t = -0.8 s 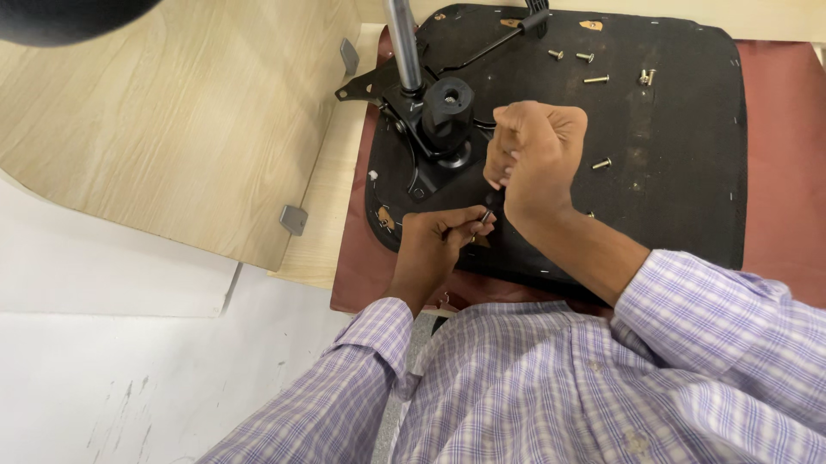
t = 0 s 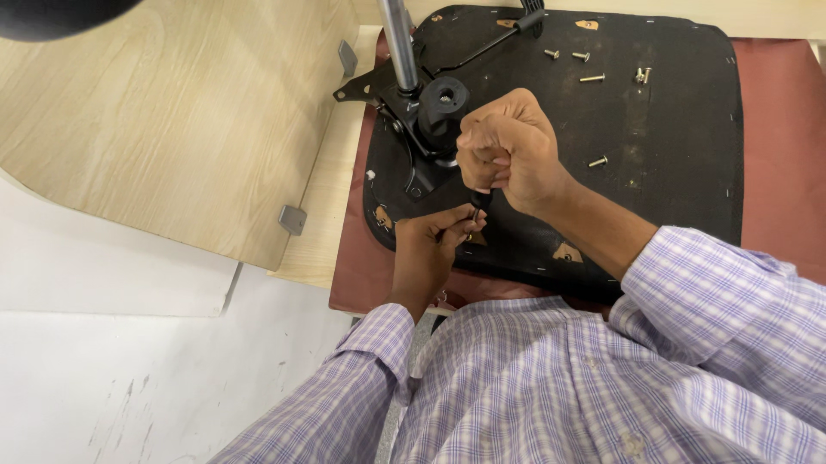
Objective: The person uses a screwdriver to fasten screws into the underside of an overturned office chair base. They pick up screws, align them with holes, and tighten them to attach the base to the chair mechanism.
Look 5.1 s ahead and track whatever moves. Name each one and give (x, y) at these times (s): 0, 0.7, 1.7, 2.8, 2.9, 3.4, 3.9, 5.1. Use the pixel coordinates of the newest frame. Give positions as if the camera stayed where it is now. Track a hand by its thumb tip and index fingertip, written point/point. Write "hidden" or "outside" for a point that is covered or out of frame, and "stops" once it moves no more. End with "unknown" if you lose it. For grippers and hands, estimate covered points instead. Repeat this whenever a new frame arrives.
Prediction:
right hand: (475, 138)/(516, 162) (487, 100)/(518, 146) (458, 155)/(500, 181) (471, 139)/(501, 165) (465, 146)/(500, 170) (463, 139)/(496, 172) (458, 162)/(488, 188) (461, 107)/(487, 170)

